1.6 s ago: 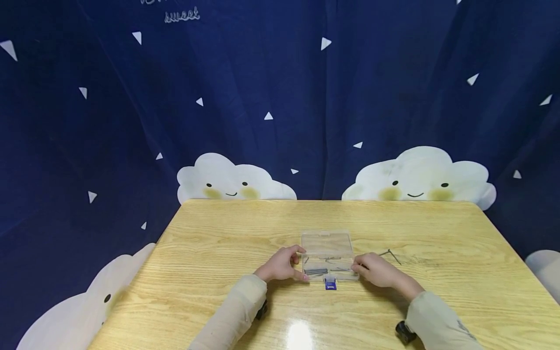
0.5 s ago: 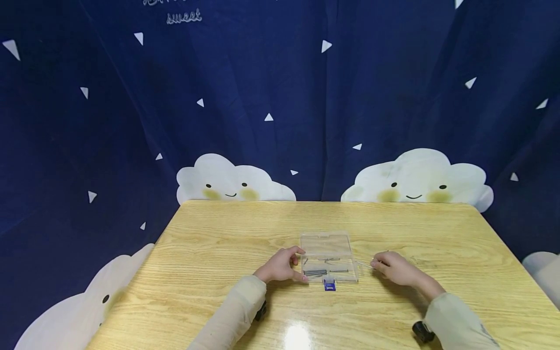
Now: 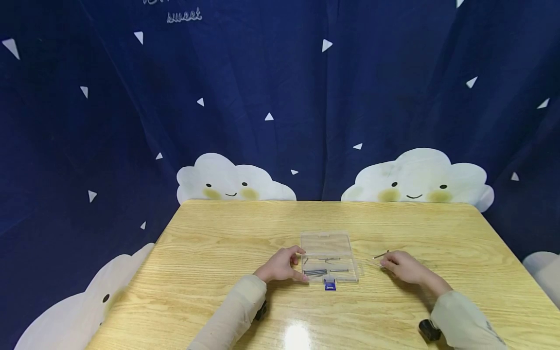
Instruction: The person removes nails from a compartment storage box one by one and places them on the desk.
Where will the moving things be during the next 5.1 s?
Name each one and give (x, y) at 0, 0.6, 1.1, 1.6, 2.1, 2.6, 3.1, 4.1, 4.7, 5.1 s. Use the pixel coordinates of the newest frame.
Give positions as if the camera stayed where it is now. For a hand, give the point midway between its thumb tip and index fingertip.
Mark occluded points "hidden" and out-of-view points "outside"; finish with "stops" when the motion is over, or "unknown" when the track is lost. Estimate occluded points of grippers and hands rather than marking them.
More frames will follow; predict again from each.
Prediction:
right hand: (383, 265) (390, 264) (393, 262) (382, 263) (368, 265) (354, 269) (350, 270) stops

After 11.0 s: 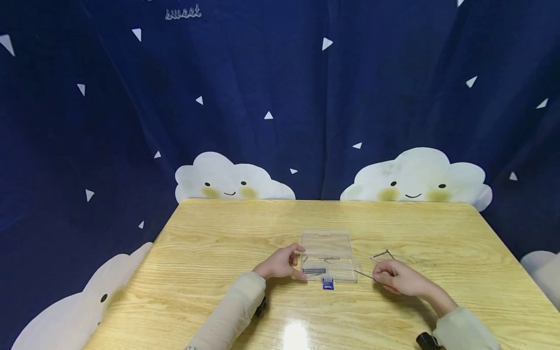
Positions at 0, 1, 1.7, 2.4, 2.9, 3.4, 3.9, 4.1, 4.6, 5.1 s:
thin metal nail: (364, 274) (390, 266) (393, 260) stops
right hand: (377, 279) (400, 271) (401, 264) (401, 260) (389, 258) (369, 261) (352, 263) (347, 267) (343, 270) (342, 274)

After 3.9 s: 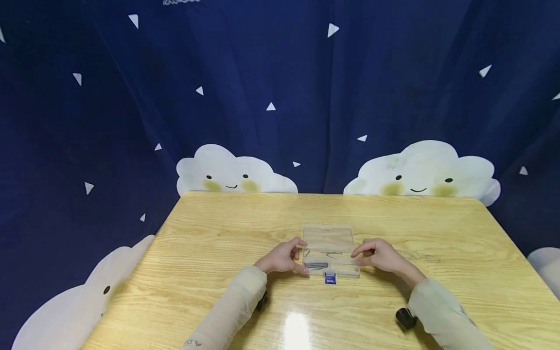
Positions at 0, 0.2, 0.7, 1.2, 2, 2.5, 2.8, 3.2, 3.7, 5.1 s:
right hand: (355, 259) (350, 262) (346, 266) (345, 269) (342, 269) stops

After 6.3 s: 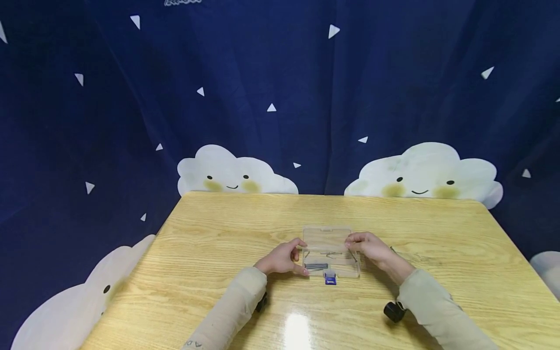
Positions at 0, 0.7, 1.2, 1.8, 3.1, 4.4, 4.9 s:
thin metal nail: (351, 251) (371, 251) (388, 252) (400, 252) stops
right hand: (347, 244) (367, 245) (384, 244) (397, 243) (393, 243) (338, 253) (324, 259)

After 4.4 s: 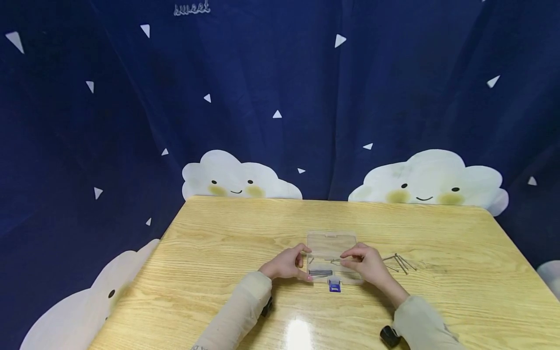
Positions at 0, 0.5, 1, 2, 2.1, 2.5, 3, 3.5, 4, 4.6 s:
thin metal nail: hidden hidden hidden hidden hidden hidden (314, 271) (316, 268) (320, 265) (334, 263)
right hand: (343, 259) (328, 265) (318, 269) (314, 274) (314, 274) (315, 275) (315, 275) (316, 271) (321, 267) (335, 266)

